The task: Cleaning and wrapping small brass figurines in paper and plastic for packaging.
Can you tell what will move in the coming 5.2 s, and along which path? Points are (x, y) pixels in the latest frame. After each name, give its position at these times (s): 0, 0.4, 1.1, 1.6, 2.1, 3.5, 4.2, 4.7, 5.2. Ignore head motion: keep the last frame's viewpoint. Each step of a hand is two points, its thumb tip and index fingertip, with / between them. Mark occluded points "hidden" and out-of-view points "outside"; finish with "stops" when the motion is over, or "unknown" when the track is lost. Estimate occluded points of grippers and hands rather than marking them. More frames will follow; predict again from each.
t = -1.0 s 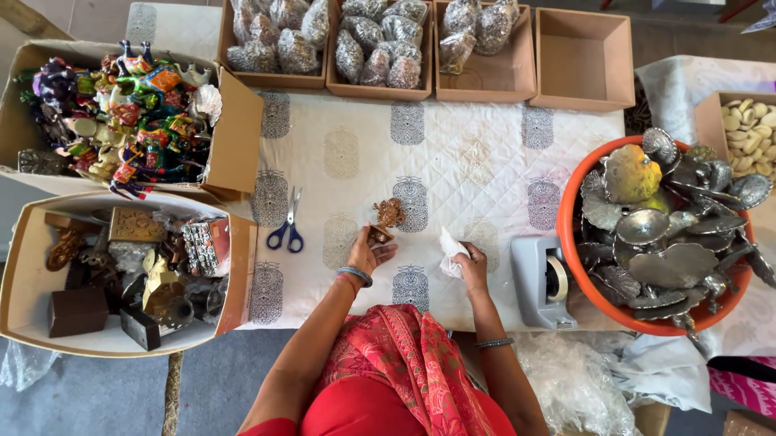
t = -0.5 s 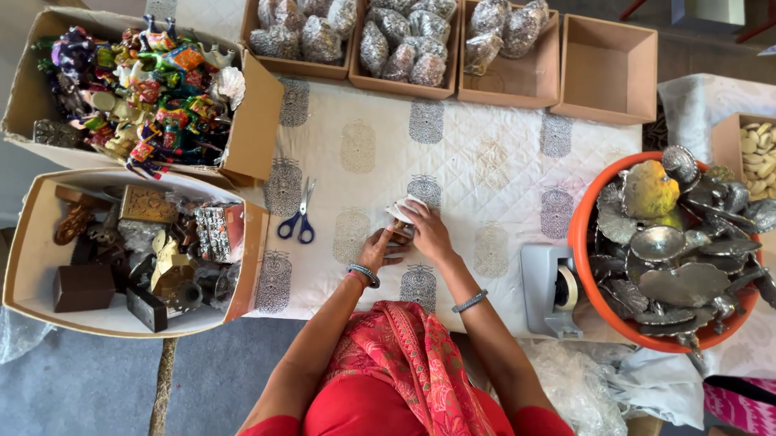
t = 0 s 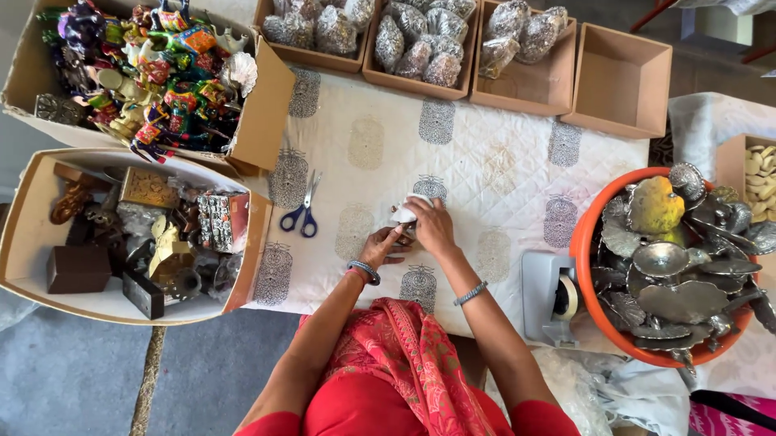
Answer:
small copper-brown figurine: (406, 226) (406, 228) (410, 218) (410, 220) (408, 218) (408, 222) (414, 230) (426, 234) (423, 228)
white wiping cloth: (407, 211) (406, 213) (440, 213) (433, 236) (418, 241) (427, 231) (412, 251) (413, 246) (446, 269)
left hand: (399, 227)/(404, 233) (400, 228)/(404, 232) (400, 226)/(405, 231) (401, 226)/(405, 230) (398, 226)/(403, 228) (389, 218)/(402, 231) (393, 219)/(402, 228) (417, 252)/(401, 216) (413, 244)/(415, 235)
right hand: (424, 219)/(405, 207) (425, 214)/(406, 202) (445, 224)/(444, 202) (434, 261)/(420, 239) (425, 250)/(415, 230) (427, 245)/(434, 226) (412, 261)/(412, 245) (428, 252)/(418, 233) (452, 276)/(450, 258)

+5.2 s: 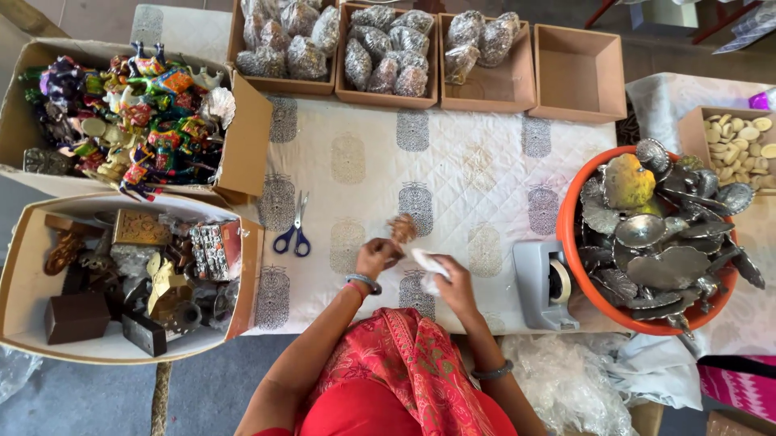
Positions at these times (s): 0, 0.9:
small copper-brown figurine: (401, 231) (414, 212)

